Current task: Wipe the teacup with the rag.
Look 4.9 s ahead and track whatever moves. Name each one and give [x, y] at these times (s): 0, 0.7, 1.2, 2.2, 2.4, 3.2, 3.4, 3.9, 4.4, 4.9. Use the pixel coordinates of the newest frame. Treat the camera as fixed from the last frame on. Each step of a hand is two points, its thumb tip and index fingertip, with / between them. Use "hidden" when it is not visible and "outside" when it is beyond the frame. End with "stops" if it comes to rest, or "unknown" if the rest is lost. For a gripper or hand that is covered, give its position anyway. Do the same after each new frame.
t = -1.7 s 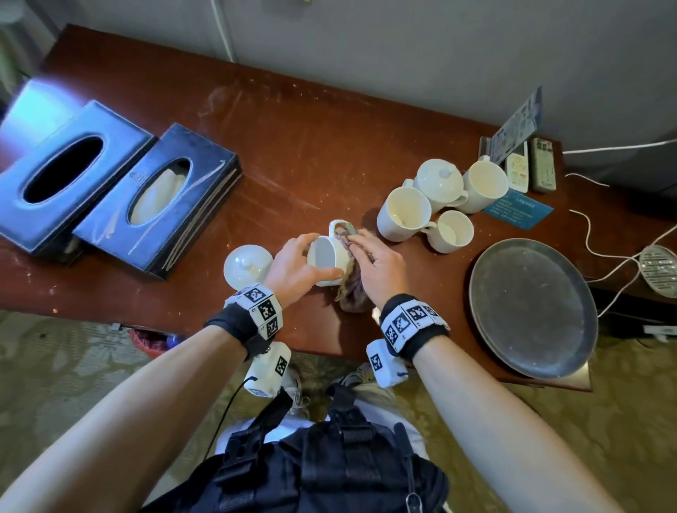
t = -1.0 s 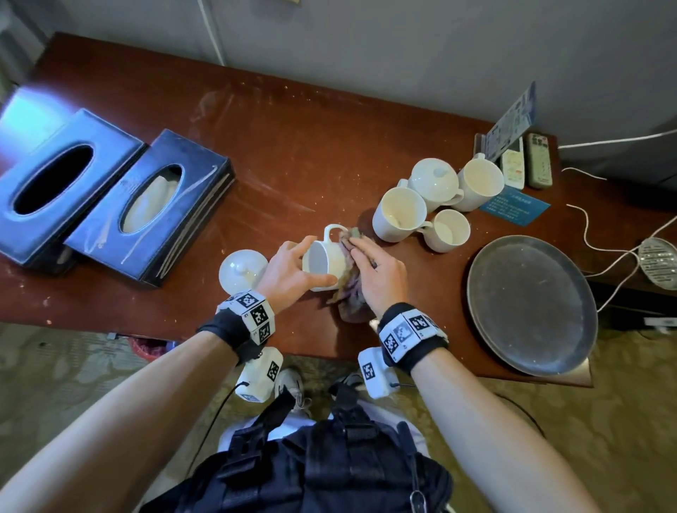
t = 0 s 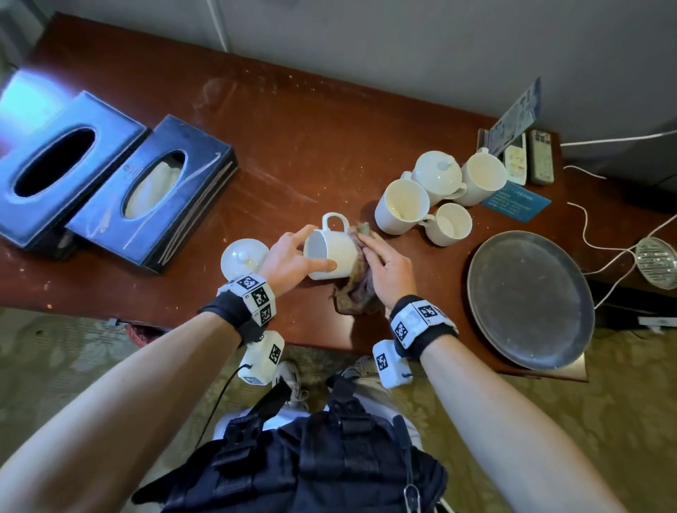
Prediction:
white teacup: [332, 253] [328, 266] [333, 260] [343, 259] [337, 262] stops
white teacup lid: [244, 260] [244, 260] [244, 260] [244, 260] [244, 260] [244, 260] [246, 261] [250, 263] [281, 232] [341, 258]
brownish-purple rag: [357, 283] [354, 290] [374, 291] [388, 296] [364, 280] [369, 281] [355, 264] [354, 264] [372, 272] [386, 289]
left hand: [340, 267]/[322, 230] [337, 284]/[328, 241] [329, 277]/[309, 223] [350, 287]/[335, 229] [347, 292]/[330, 242] [336, 296]/[319, 228] [285, 276]/[270, 231] [245, 259]/[236, 246] [278, 223]/[265, 218] [348, 248]/[333, 240]
right hand: [367, 250]/[359, 236] [348, 258]/[357, 235] [384, 256]/[382, 243] [384, 257]/[381, 246] [357, 247]/[352, 230] [365, 256]/[360, 233] [352, 250]/[349, 225] [354, 251]/[352, 225] [379, 248]/[379, 225] [396, 261]/[396, 239]

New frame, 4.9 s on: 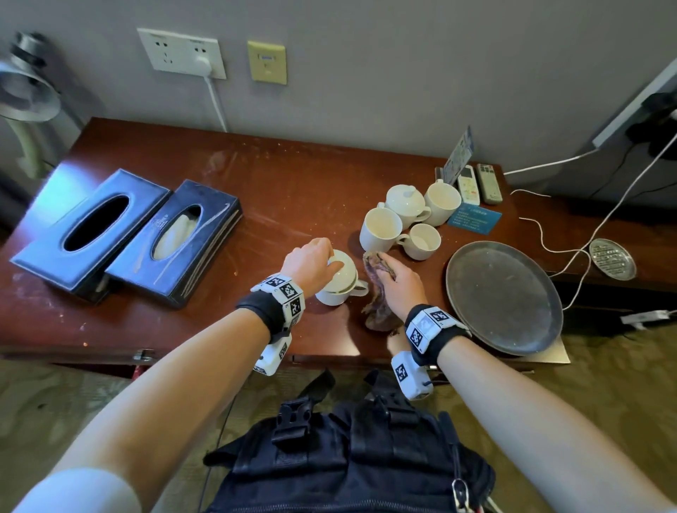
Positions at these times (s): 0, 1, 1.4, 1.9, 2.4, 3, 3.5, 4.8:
white teacup: [334, 288] [345, 279] [343, 280] [343, 267] [350, 204] [374, 175] [378, 182] [379, 184]
white teacup lid: [335, 271] [345, 266] [344, 267] [345, 253] [354, 186] [376, 159] [380, 169] [382, 170]
brownish-purple rag: [377, 294] [385, 303] [383, 305] [396, 282] [419, 236] [425, 213] [420, 214] [432, 216]
left hand: [340, 261]/[327, 257] [351, 293]/[338, 255] [345, 294]/[338, 254] [354, 277]/[337, 242] [364, 209]/[346, 178] [381, 181]/[369, 152] [385, 186]/[373, 162] [369, 174]/[358, 152]
right hand: [380, 268]/[378, 252] [388, 276]/[386, 259] [387, 277]/[385, 260] [397, 255]/[396, 238] [423, 212]/[421, 197] [431, 191]/[433, 181] [424, 191]/[425, 179] [434, 186]/[427, 170]

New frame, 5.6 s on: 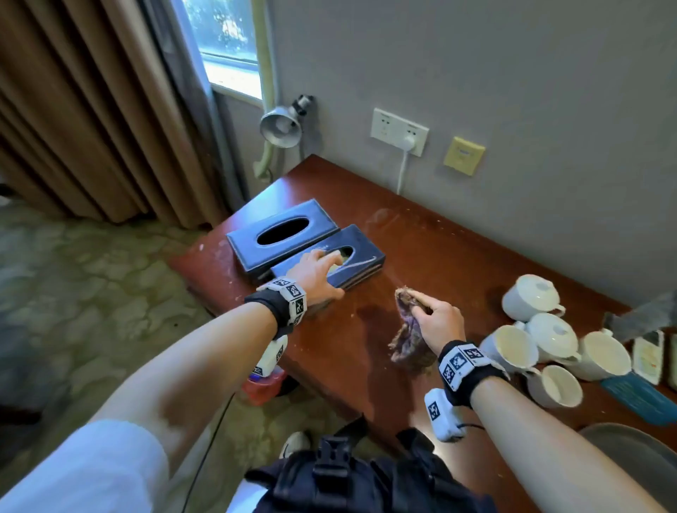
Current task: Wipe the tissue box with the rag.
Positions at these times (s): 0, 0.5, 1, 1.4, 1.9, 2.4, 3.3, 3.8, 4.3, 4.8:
brownish-purple rag: [408, 330] [369, 305] [385, 311] [422, 332] [450, 343] [441, 347] [441, 368] [432, 364] [386, 340] [371, 341]
dark tissue box with tissues: [336, 264] [327, 267] [328, 267] [365, 289] [414, 340] stops
left hand: [341, 292]/[337, 263] [314, 303]/[315, 265] [322, 306]/[323, 277] [356, 334]/[361, 301] [373, 369]/[391, 307] [374, 367]/[381, 302] [371, 368]/[380, 302] [362, 368]/[379, 304] stops
right hand: [412, 306]/[405, 292] [373, 278]/[369, 270] [391, 288]/[386, 278] [432, 307]/[428, 294] [443, 340]/[449, 324] [436, 349]/[442, 341] [445, 365]/[451, 352] [434, 362]/[436, 349] [383, 349]/[381, 337] [369, 349]/[367, 337]

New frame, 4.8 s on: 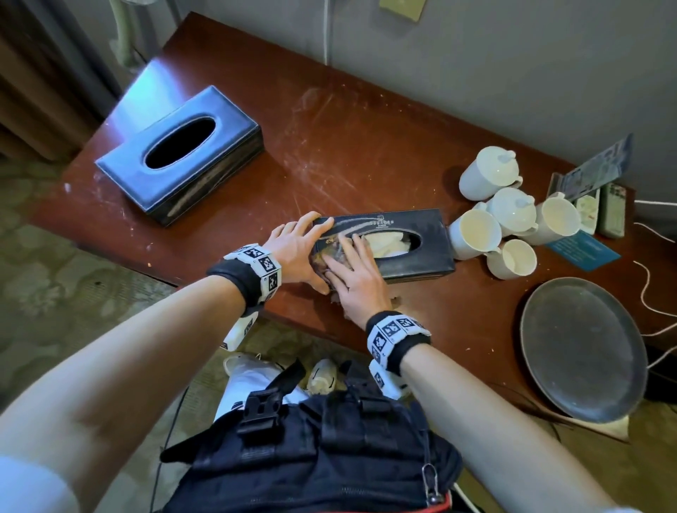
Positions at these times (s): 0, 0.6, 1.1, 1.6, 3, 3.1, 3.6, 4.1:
brownish-purple rag: [331, 261] [400, 260] [329, 253] [305, 246] [325, 257] [361, 263] [367, 263] [401, 284]
dark tissue box with tissues: [377, 246] [350, 257] stops
left hand: [330, 291]/[330, 217] [293, 295]/[298, 221] [295, 297]/[286, 216] [296, 295]/[281, 217] [294, 295]/[281, 220] [294, 295]/[281, 219] stops
right hand: [331, 272]/[326, 257] [401, 220]/[400, 202] [322, 244]/[318, 227] [298, 248]/[293, 227] [320, 233]/[322, 211] [359, 226]/[360, 210] [368, 241]/[367, 239] [402, 250]/[404, 231]

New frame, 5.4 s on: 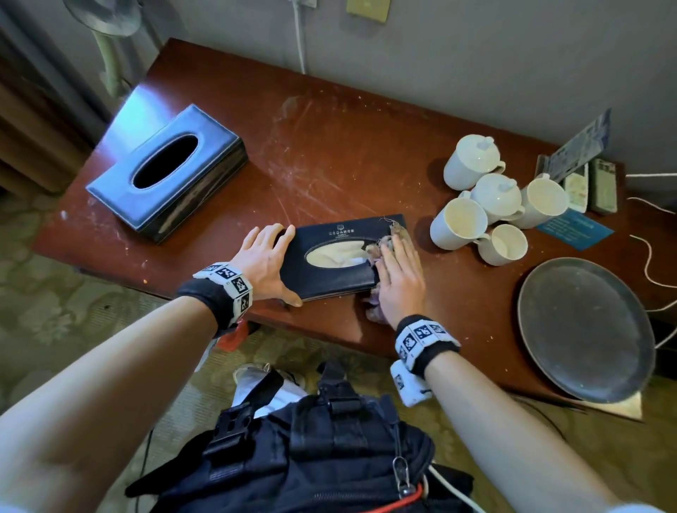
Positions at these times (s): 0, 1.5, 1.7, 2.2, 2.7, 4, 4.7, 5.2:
brownish-purple rag: [377, 275] [320, 207] [379, 187] [377, 194] [380, 196] [284, 216] [276, 214] [307, 207]
dark tissue box with tissues: [341, 257] [349, 217] [329, 222] [326, 221] [327, 221] [342, 213] stops
left hand: [301, 305]/[290, 226] [296, 254]/[289, 209] [295, 249]/[289, 205] [295, 241]/[286, 197] [290, 243]/[282, 199] [289, 250]/[268, 211] stops
right hand: [377, 261]/[380, 244] [320, 213]/[321, 188] [382, 190]/[380, 169] [374, 195]/[373, 181] [374, 198]/[375, 182] [286, 231]/[280, 217] [277, 225]/[272, 212] [306, 215]/[297, 204]

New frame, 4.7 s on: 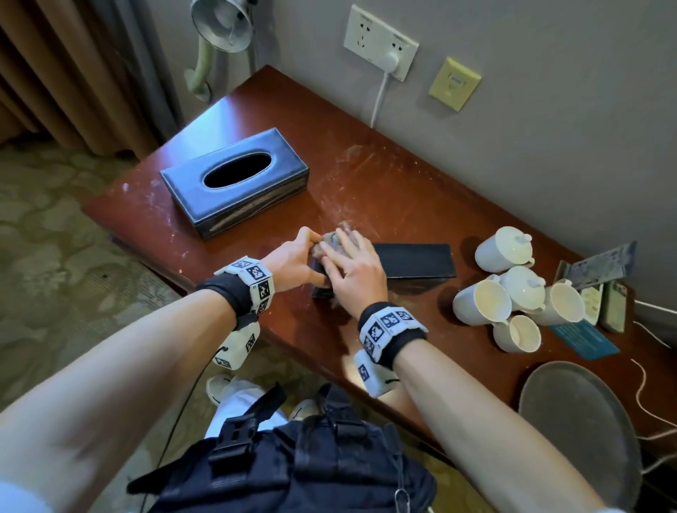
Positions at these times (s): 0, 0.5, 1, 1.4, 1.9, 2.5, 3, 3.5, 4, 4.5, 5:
brownish-purple rag: [329, 249] [358, 250] [426, 249] [339, 255] [365, 251] [429, 256] [433, 262] [435, 296] [432, 297] [493, 271] [435, 184]
dark tissue box with tissues: [385, 264] [384, 264] [373, 266] [389, 266] [387, 264] [374, 268] [375, 270] [392, 270] [390, 267] [425, 250] [395, 244]
left hand: [329, 283]/[320, 242] [330, 284]/[319, 244] [330, 283]/[320, 247] [328, 283]/[319, 245] [329, 285]/[320, 246] [328, 283]/[320, 248] [328, 284]/[321, 248] [401, 286]/[406, 245] [426, 283]/[426, 243] [446, 251]/[442, 203] [413, 234]/[403, 181]
right hand: [328, 259]/[325, 245] [356, 258]/[349, 244] [423, 252]/[422, 238] [331, 269]/[326, 257] [351, 265]/[348, 254] [412, 264]/[410, 253] [427, 266]/[427, 254] [454, 271]/[449, 268] [456, 276]/[464, 260] [522, 238]/[536, 220] [434, 195]/[428, 173]

